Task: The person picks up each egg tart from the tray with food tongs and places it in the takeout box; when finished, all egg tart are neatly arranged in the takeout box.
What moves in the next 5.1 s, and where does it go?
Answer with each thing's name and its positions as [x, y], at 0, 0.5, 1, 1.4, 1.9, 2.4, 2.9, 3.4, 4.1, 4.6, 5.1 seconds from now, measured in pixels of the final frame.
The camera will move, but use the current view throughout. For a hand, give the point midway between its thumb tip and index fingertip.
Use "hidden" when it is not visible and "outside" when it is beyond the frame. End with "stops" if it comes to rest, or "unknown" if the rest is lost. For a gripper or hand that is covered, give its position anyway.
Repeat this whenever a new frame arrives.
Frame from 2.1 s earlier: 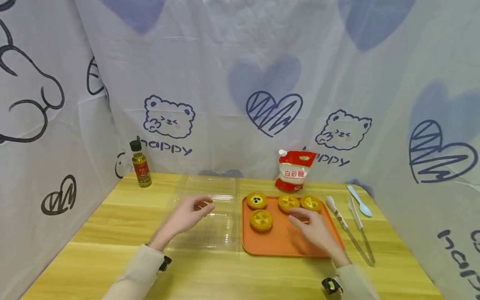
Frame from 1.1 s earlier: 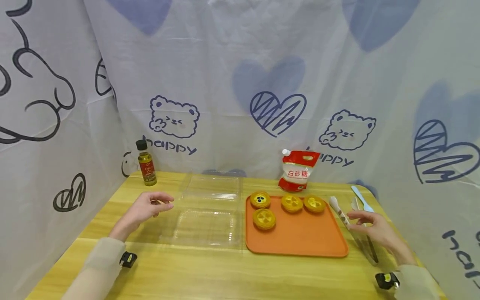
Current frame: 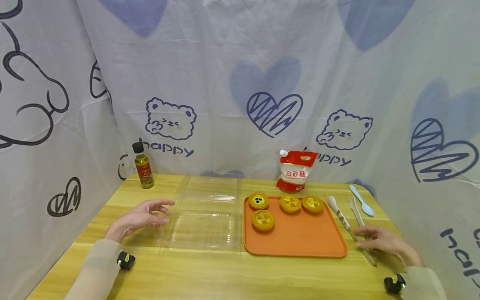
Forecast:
metal tongs with white tips: [356, 231] [356, 229] [352, 222] [349, 218] [347, 213] [346, 220] [343, 219] [342, 219] [342, 216] [332, 213] [315, 211]
egg tart with yellow fruit: [313, 204] [313, 204] [313, 204] [313, 204] [313, 204] [313, 204] [313, 204] [313, 203] [312, 200] [300, 196] [283, 195]
right hand: [348, 233] [348, 230] [343, 224] [340, 219] [341, 215] [343, 222] [340, 221] [339, 220] [339, 218] [329, 214] [313, 212]

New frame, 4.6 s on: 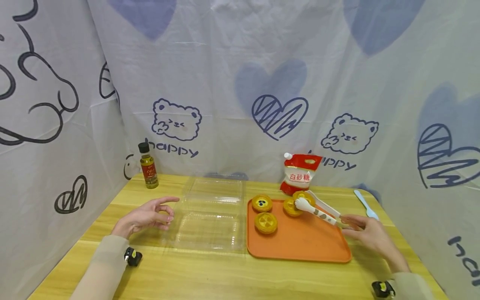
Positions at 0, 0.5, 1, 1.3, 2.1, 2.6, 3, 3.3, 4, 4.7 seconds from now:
metal tongs with white tips: [337, 217] [319, 215] [303, 213] [288, 215] [261, 218] [248, 217] [243, 217] [237, 216] [229, 216] [226, 217]
egg tart with yellow fruit: [304, 199] [287, 197] [269, 196] [255, 199] [226, 206] [213, 210] [208, 212] [202, 213] [195, 214] [193, 216]
right hand: [333, 218] [317, 216] [301, 213] [288, 216] [263, 219] [251, 217] [245, 216] [241, 215] [231, 214] [228, 214]

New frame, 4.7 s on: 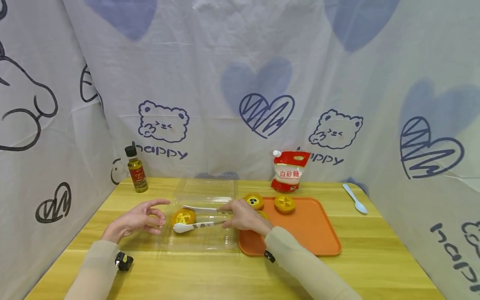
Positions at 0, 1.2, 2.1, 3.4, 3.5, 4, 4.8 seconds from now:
metal tongs with white tips: [217, 217] [222, 217] [234, 215] [276, 211] [278, 211] [291, 211] [309, 210]
right hand: [219, 214] [223, 214] [235, 213] [275, 210] [277, 210] [290, 210] [306, 210]

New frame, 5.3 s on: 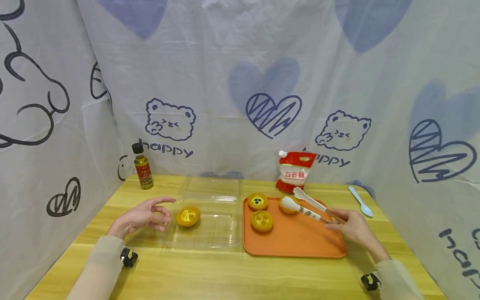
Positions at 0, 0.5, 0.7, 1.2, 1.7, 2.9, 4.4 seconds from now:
metal tongs with white tips: [322, 213] [322, 215] [322, 216] [320, 216] [319, 216] [302, 210] [269, 214]
egg tart with yellow fruit: [289, 205] [289, 205] [289, 205] [289, 204] [288, 202] [269, 196] [233, 205]
right hand: [319, 212] [320, 215] [319, 216] [317, 216] [317, 215] [302, 210] [271, 215]

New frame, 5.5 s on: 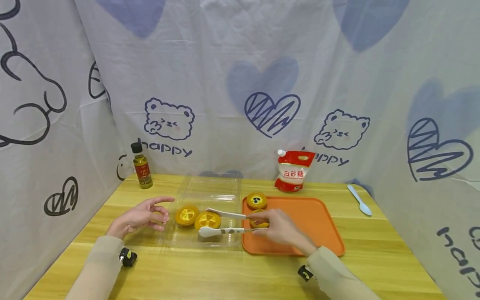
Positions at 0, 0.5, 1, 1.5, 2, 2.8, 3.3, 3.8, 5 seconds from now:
metal tongs with white tips: [245, 224] [239, 227] [234, 227] [232, 226] [240, 224] [234, 226] [233, 225] [247, 223] [283, 221]
egg tart with yellow fruit: [208, 222] [202, 230] [198, 232] [195, 233] [197, 233] [190, 235] stops
right hand: [248, 221] [240, 223] [236, 223] [235, 223] [242, 220] [238, 221] [237, 221] [249, 220] [283, 220]

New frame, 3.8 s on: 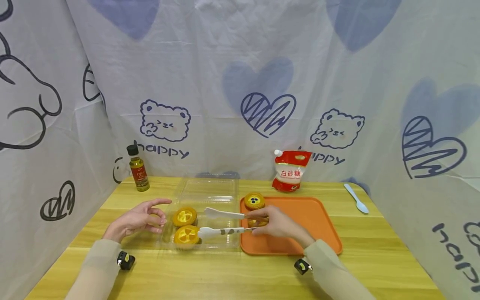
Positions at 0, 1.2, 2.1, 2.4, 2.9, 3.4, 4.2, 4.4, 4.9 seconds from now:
metal tongs with white tips: [245, 223] [281, 221] [298, 221] [297, 223] [296, 226] [295, 226] [294, 221] [293, 218] [286, 215]
egg tart with yellow fruit: [257, 221] [257, 221] [257, 221] [257, 221] [257, 221] [257, 221] [254, 215] [252, 210] [245, 207]
right hand: [247, 221] [281, 220] [297, 219] [297, 222] [296, 223] [294, 224] [292, 220] [291, 218] [285, 214]

